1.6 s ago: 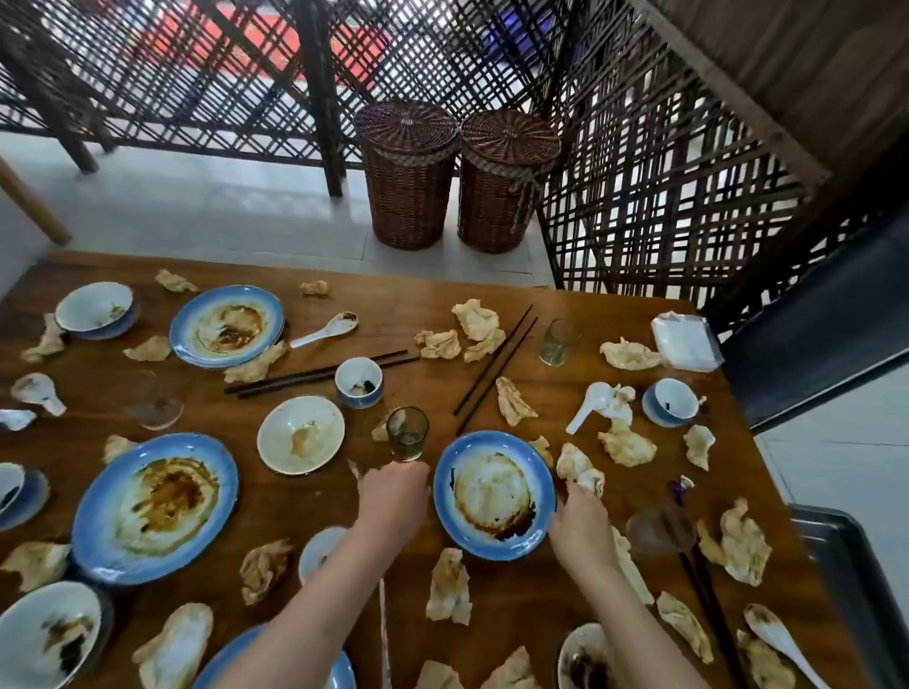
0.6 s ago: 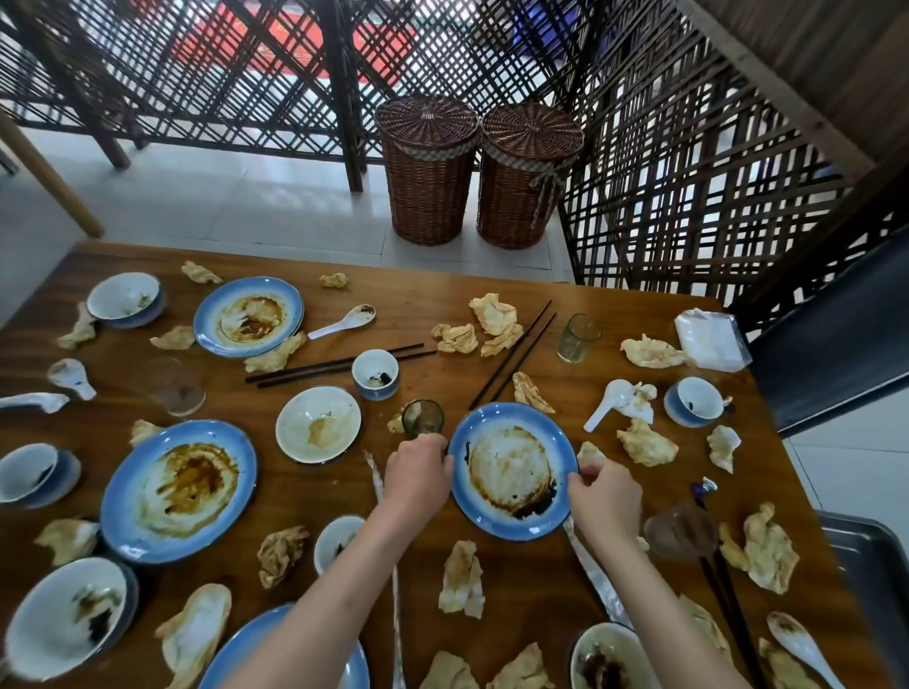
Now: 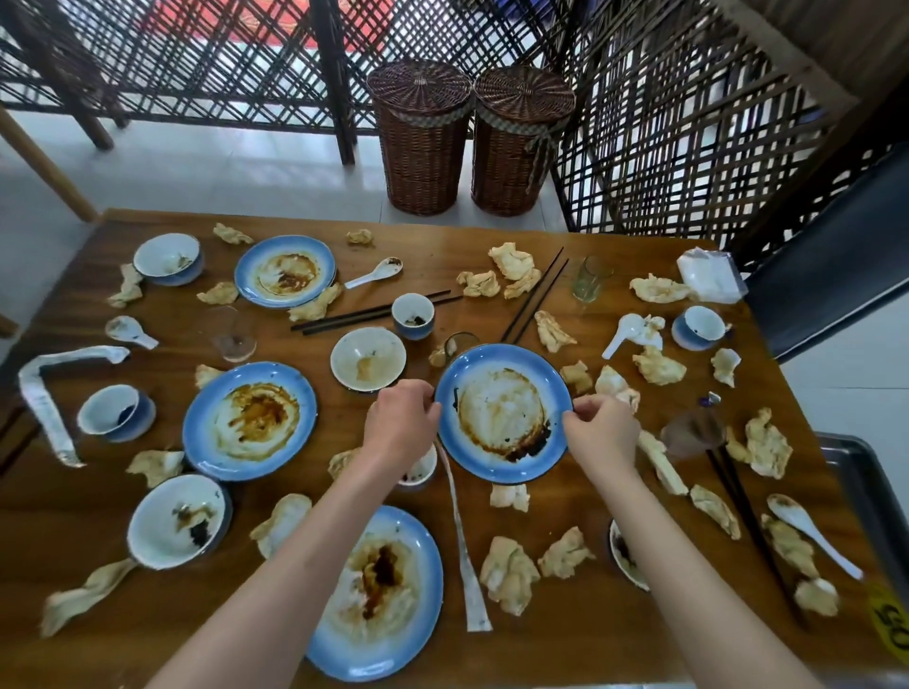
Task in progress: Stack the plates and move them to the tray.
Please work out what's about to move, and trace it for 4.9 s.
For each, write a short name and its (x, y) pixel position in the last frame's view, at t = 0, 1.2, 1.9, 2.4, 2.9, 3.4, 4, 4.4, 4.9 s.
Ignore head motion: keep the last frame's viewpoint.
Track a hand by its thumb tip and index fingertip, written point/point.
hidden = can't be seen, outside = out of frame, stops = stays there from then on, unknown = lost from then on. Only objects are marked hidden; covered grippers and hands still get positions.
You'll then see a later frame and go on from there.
blue-rimmed plate with dark sauce ring: (503, 413) (373, 589) (375, 584) (315, 501) (250, 404) (265, 423) (263, 423) (266, 424) (267, 368)
left hand: (434, 397)/(435, 413) (293, 574)/(292, 573) (298, 569)/(293, 549) (221, 491)/(227, 480) (173, 385)/(184, 387) (195, 404)/(203, 406) (193, 410)/(198, 405) (196, 411)/(200, 408) (190, 348)/(195, 343)
right hand: (571, 411)/(569, 406) (446, 580)/(447, 576) (443, 580)/(438, 571) (390, 503)/(374, 511) (314, 408)/(301, 411) (320, 423)/(314, 422) (320, 426)/(306, 427) (323, 421)/(329, 414) (328, 363)/(323, 365)

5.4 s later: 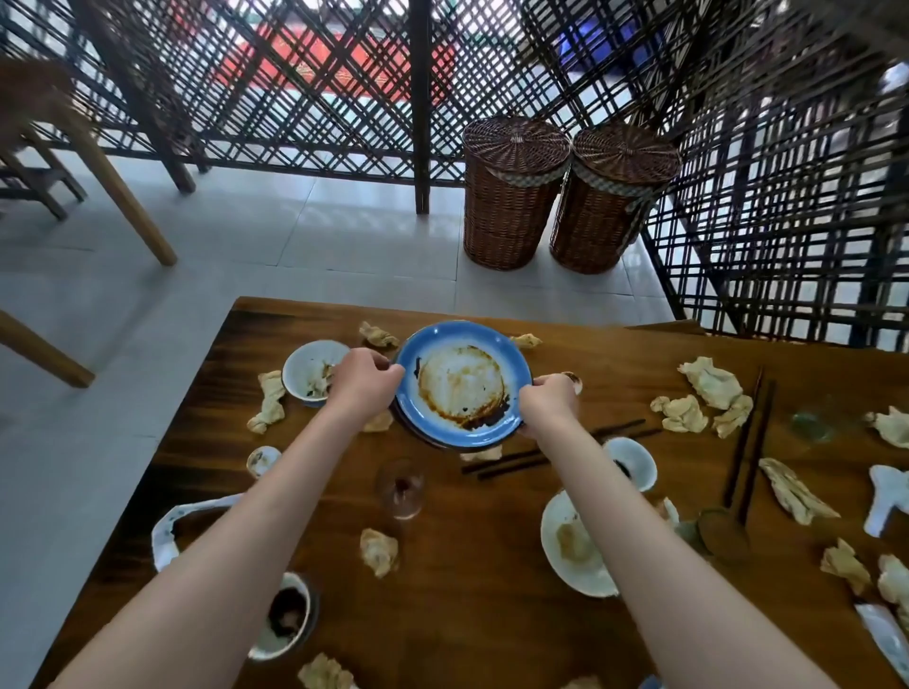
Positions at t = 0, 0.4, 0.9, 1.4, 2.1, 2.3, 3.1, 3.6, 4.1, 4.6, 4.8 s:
blue-rimmed plate with dark sauce ring: (462, 384) (451, 380) (455, 384) (455, 385) (491, 398) (551, 459) outside outside outside outside outside
left hand: (396, 363)/(400, 374) (392, 367)/(395, 381) (395, 368)/(398, 379) (394, 365)/(392, 357) (417, 371)/(415, 362) (471, 425)/(458, 403) outside outside outside outside outside
right hand: (527, 394)/(517, 391) (506, 387)/(503, 386) (506, 391)/(508, 388) (509, 390)/(497, 386) (572, 404)/(551, 409) (639, 467)/(617, 453) outside outside outside outside outside

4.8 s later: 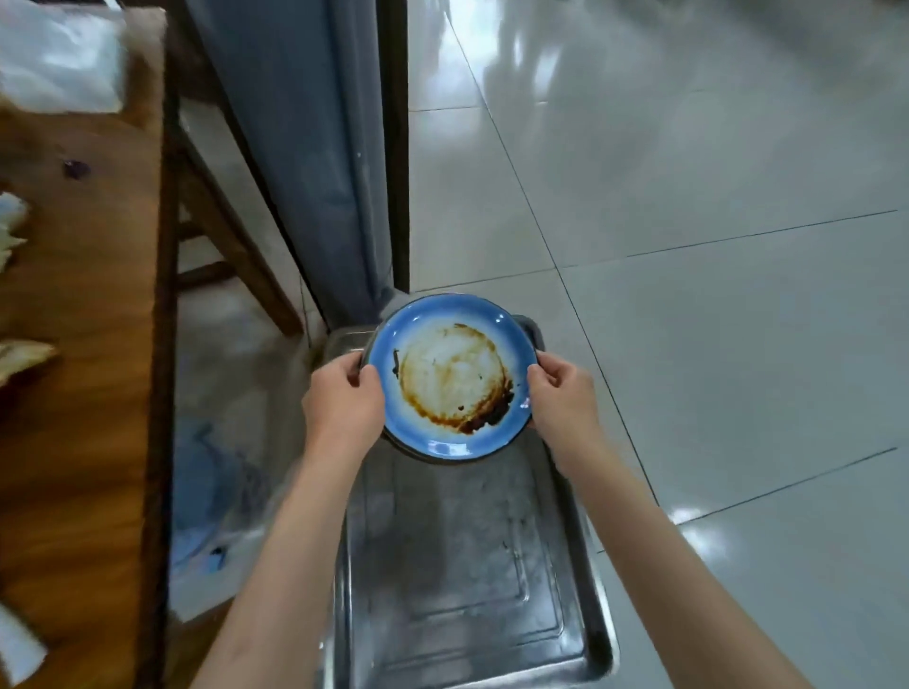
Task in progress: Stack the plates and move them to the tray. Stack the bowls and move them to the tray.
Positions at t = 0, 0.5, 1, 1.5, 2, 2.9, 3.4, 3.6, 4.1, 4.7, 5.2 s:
blue-rimmed plate with dark sauce ring: (452, 375) (411, 387) (408, 389) (410, 390) (409, 388) (409, 388) (409, 388) (409, 388) (409, 388) hidden hidden
left hand: (362, 366)/(381, 358) (352, 382)/(361, 376) (352, 388)/(347, 377) (351, 393)/(357, 395) (350, 369)/(347, 331) unknown
right hand: (529, 365)/(508, 357) (468, 376)/(453, 369) (463, 376)/(452, 367) (461, 377)/(475, 361) (450, 384)/(463, 341) unknown

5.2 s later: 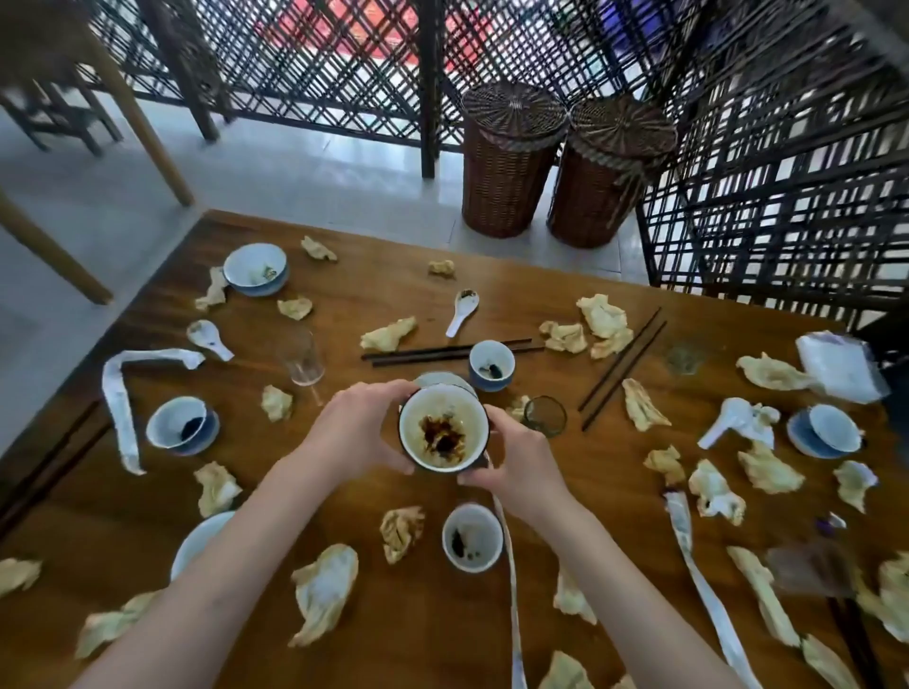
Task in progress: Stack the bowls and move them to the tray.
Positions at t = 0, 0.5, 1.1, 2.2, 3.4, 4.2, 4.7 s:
bowl with dark brown sauce residue: (443, 428) (404, 413) (232, 543) (225, 560) (208, 301) (261, 248) (260, 253)
bowl with black sauce streak: (202, 547) (202, 547) (202, 547) hidden (199, 339) hidden hidden
left hand: (416, 470)/(422, 382) (372, 453)/(384, 367) (204, 603)/(227, 491) (194, 628)/(218, 504) (180, 352)/(203, 273) (236, 282)/(253, 228) (237, 294)/(257, 231)
right hand: (450, 478)/(465, 404) (408, 463)/(429, 391) (236, 603)/(261, 509) (231, 622)/(265, 500) (208, 354)/(236, 279) (253, 287)/(278, 245) (249, 295)/(276, 253)

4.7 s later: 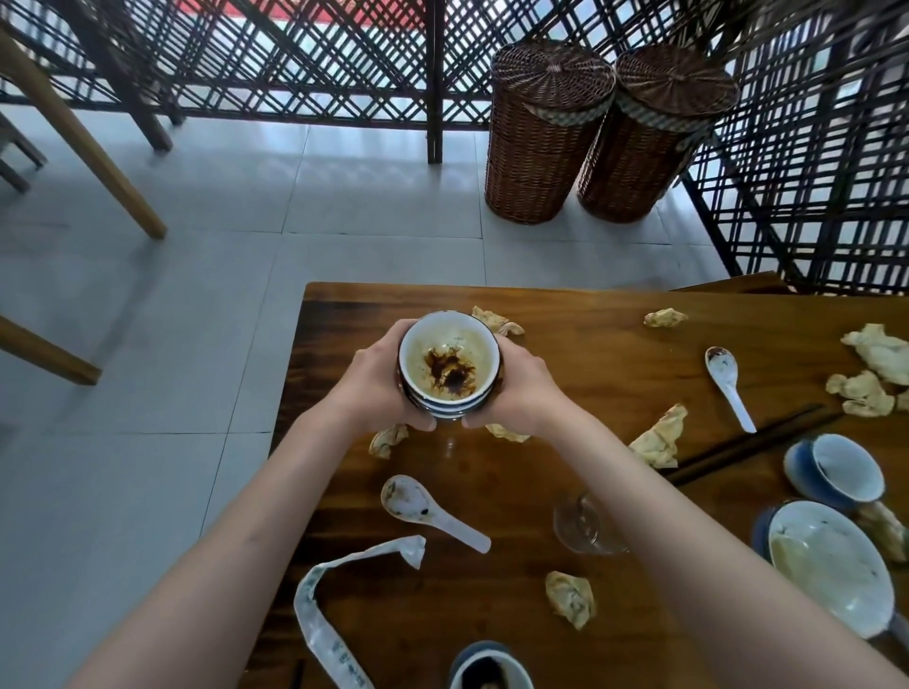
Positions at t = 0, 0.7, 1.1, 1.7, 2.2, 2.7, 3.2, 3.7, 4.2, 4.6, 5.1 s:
bowl with dark brown sauce residue: (449, 358) (560, 336) (873, 476) (859, 557) (839, 553) (827, 555) (823, 556) outside outside outside outside
left hand: (435, 428)/(434, 323) (542, 432)/(545, 290) (829, 578)/(832, 406) (855, 649)/(829, 491) (833, 641)/(814, 497) (830, 653)/(805, 500) (824, 649)/(803, 507) outside/(908, 524) outside outside outside
right hand: (459, 429)/(464, 349) (564, 435)/(571, 331) (882, 599)/(869, 467) (882, 651)/(848, 528) (863, 643)/(833, 508) (856, 644)/(833, 502) (855, 649)/(828, 509) outside outside outside outside

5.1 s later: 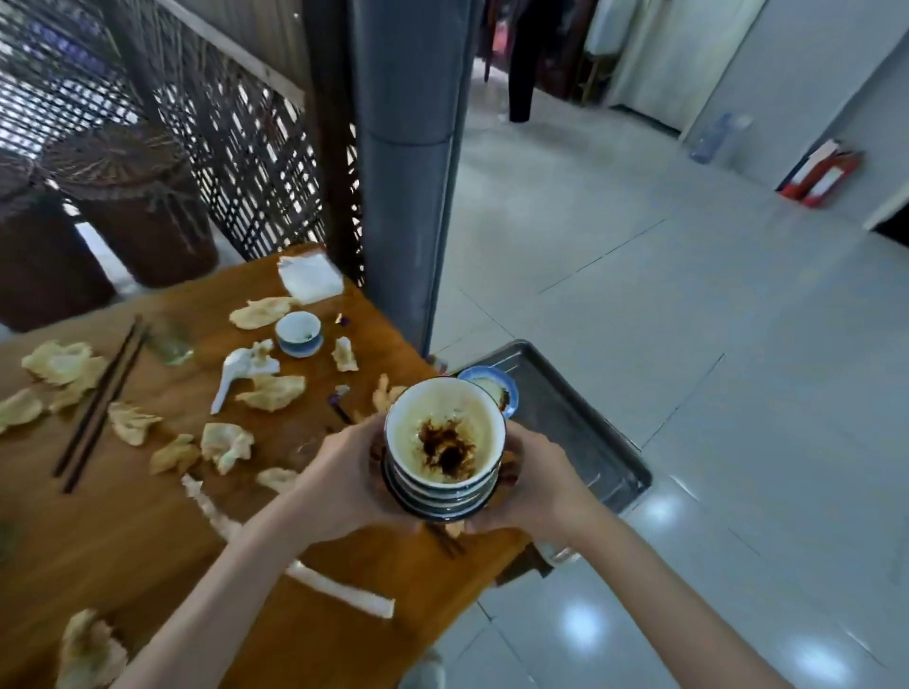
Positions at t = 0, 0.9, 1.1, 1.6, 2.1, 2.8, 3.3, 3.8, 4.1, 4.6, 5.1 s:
bowl with dark brown sauce residue: (445, 435) (580, 315) (584, 310) (556, 322) (536, 346) (526, 358) (526, 359) (526, 359) (526, 359) (533, 349) (533, 349)
left hand: (423, 518)/(421, 418) (570, 362)/(553, 304) (577, 353)/(555, 302) (556, 356)/(533, 320) (535, 373)/(514, 336) (527, 383)/(503, 351) (527, 384)/(503, 356) (527, 385)/(503, 357) (528, 385)/(504, 355) (524, 380)/(491, 339) (538, 347)/(493, 293)
right hand: (456, 528)/(459, 423) (591, 363)/(580, 319) (598, 351)/(581, 314) (568, 355)/(555, 316) (546, 374)/(530, 338) (536, 381)/(523, 348) (535, 383)/(521, 351) (535, 383)/(520, 350) (535, 384)/(523, 344) (559, 373)/(552, 327) (558, 347)/(539, 288)

